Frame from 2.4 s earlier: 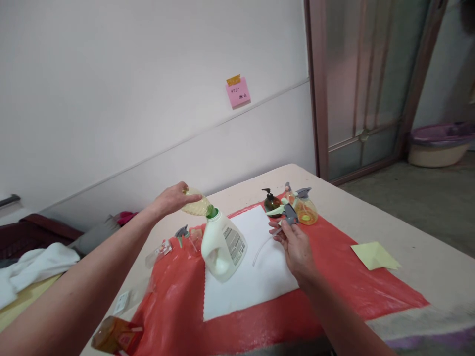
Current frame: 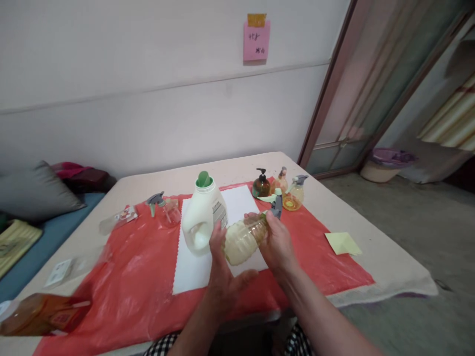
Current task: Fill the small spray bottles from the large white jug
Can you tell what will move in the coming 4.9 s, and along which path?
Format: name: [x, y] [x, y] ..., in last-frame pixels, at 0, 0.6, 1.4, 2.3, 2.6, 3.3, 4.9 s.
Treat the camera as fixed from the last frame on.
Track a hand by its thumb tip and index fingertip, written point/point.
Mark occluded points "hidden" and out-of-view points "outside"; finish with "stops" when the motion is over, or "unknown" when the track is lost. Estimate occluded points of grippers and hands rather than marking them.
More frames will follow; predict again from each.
ribbed yellow spray bottle: [243, 240] [249, 238] [255, 240] [161, 233] [161, 235] [163, 240] [163, 240]
gray and green spray head: [275, 204] [279, 204] [275, 204] [135, 224] [136, 226] [140, 231] [140, 231]
ribbed yellow spray bottle: [293, 199] [293, 199] [293, 199] [293, 199] [293, 199] [290, 200] [240, 248]
gray and green spray head: [300, 180] [300, 180] [300, 180] [300, 180] [300, 180] [296, 181] [319, 202]
left hand: [251, 263]/[223, 229] [231, 241]/[226, 228] [249, 266]/[234, 232] [165, 233]/[150, 228] unknown
right hand: [268, 210]/[261, 215] [273, 208]/[264, 214] [275, 209]/[264, 213] [240, 229]/[238, 220] [253, 216]/[250, 213] [296, 175]/[296, 179] [318, 199]/[297, 200]

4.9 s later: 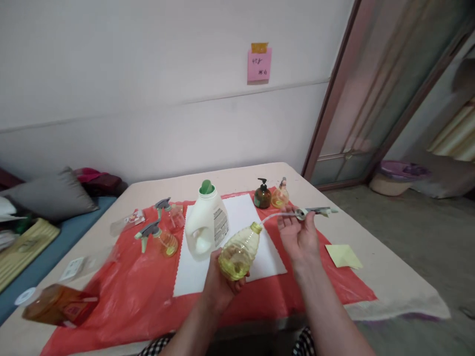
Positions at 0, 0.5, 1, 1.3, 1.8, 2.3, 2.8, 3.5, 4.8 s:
ribbed yellow spray bottle: [239, 253] [183, 217] [183, 200] [185, 187] [190, 177] [182, 183] [227, 241] [233, 246] [245, 251]
gray and green spray head: [313, 212] [295, 219] [292, 218] [289, 219] [288, 218] [289, 217] [303, 215] [264, 216] [266, 215]
left hand: [224, 246]/[241, 254] [168, 216]/[178, 214] [178, 193]/[170, 194] [185, 182]/[164, 173] [194, 165]/[170, 148] [178, 177]/[161, 172] [225, 252]/[213, 234] [232, 261]/[223, 240] [232, 252]/[234, 243]
right hand: [312, 208]/[293, 209] [294, 212]/[285, 217] [289, 216]/[283, 217] [286, 216]/[281, 217] [285, 215]/[279, 217] [285, 215]/[280, 217] [298, 208]/[294, 212] [255, 220]/[250, 221] [259, 219]/[254, 224]

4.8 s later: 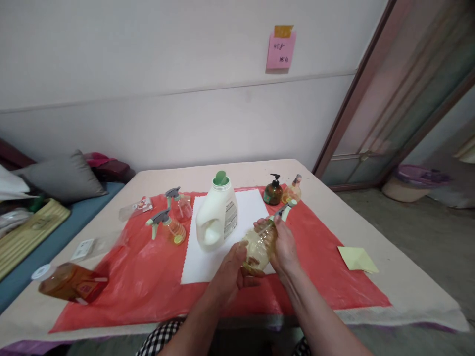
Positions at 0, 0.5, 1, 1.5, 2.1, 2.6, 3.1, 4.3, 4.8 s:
ribbed yellow spray bottle: [260, 246] [245, 253] [154, 266] [162, 262] stops
gray and green spray head: [284, 211] [261, 225] [126, 259] [146, 251] stops
smooth yellow spray bottle: [292, 195] [292, 195] [292, 195] [292, 195] [292, 195] [292, 195] [278, 212] [262, 242] [226, 228]
gray and pink spray head: [298, 180] [298, 180] [298, 180] [298, 180] [298, 180] [298, 180] [300, 187] [301, 208] [307, 217]
left hand: [247, 247]/[247, 238] [255, 269]/[239, 238] [159, 266]/[147, 260] [149, 266]/[121, 263] [243, 243]/[243, 234] [244, 242]/[247, 237] [258, 249]/[245, 224] [267, 257]/[250, 234] [220, 237]/[216, 223]
right hand: [278, 214]/[270, 219] [249, 230]/[245, 227] [241, 236]/[238, 226] [262, 221]/[259, 218] [296, 210]/[293, 212] unknown

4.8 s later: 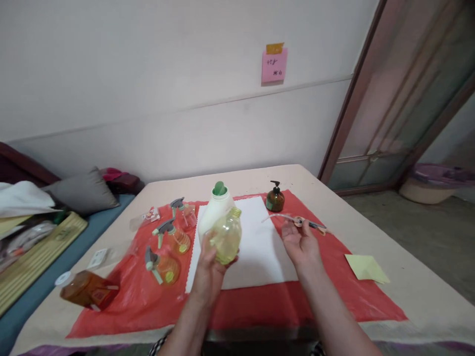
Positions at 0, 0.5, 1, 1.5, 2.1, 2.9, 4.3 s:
smooth yellow spray bottle: [226, 236] [197, 200] [204, 181] [208, 174] [221, 220] [241, 242] [256, 245]
gray and pink spray head: [307, 223] [308, 224] [308, 223] [308, 223] [312, 226] [284, 226] [293, 223]
left hand: [217, 245]/[216, 232] [203, 204]/[186, 195] [212, 179]/[194, 165] [220, 170]/[206, 158] [215, 221]/[203, 213] [236, 244]/[229, 234] [261, 264]/[241, 235]
right hand: [304, 220]/[301, 219] [298, 220]/[298, 220] [298, 217]/[295, 220] [299, 217]/[296, 220] [301, 215]/[300, 218] [263, 227]/[265, 224] [272, 223]/[273, 223]

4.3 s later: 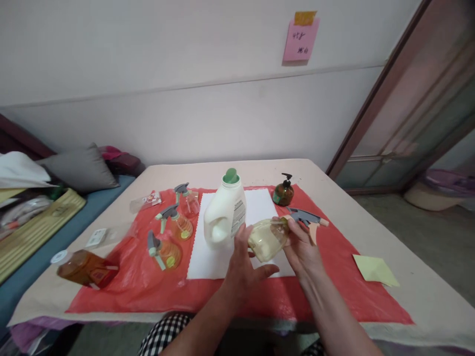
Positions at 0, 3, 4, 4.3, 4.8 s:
smooth yellow spray bottle: [267, 239] [201, 209] stops
gray and pink spray head: [307, 219] [204, 196] stops
dark green pump bottle: [283, 195] [283, 195] [280, 196] [270, 210] [271, 237]
black pump head: [287, 179] [287, 179] [292, 180] [301, 189] [304, 205]
left hand: [273, 260]/[251, 227] [195, 206]/[191, 206] [218, 213]/[219, 211] [266, 237]/[244, 206] [274, 250]/[260, 219]
right hand: [288, 218]/[287, 218] [290, 215]/[281, 215] [285, 182]/[289, 185] [289, 194]/[286, 198] [291, 211]/[285, 210]

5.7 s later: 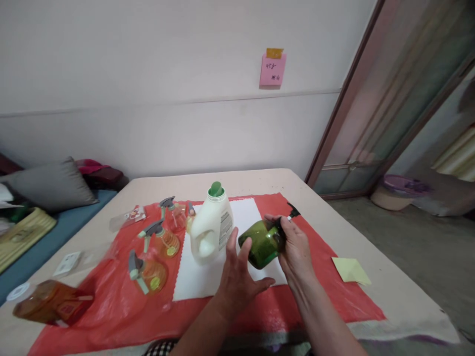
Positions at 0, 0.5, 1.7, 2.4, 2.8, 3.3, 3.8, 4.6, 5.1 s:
dark green pump bottle: [260, 244] [258, 253] [193, 198] [203, 175] [207, 172] [202, 180] [203, 241] [234, 255] [228, 255]
black pump head: [290, 215] [286, 218] [304, 220] [308, 219] [309, 219] [304, 219] [289, 217] [250, 231] [243, 228]
left hand: [271, 276]/[248, 240] [241, 241]/[266, 259] [183, 192]/[178, 193] [214, 162]/[192, 151] [221, 158]/[199, 148] [207, 166]/[191, 165] [214, 257]/[191, 233] [236, 277]/[222, 242] unknown
right hand: [281, 216]/[275, 219] [281, 223]/[271, 222] [305, 215]/[298, 215] [310, 212]/[299, 215] [311, 212]/[299, 215] [307, 212]/[296, 216] [291, 210]/[280, 215] [241, 238]/[239, 233] [238, 239]/[240, 229]

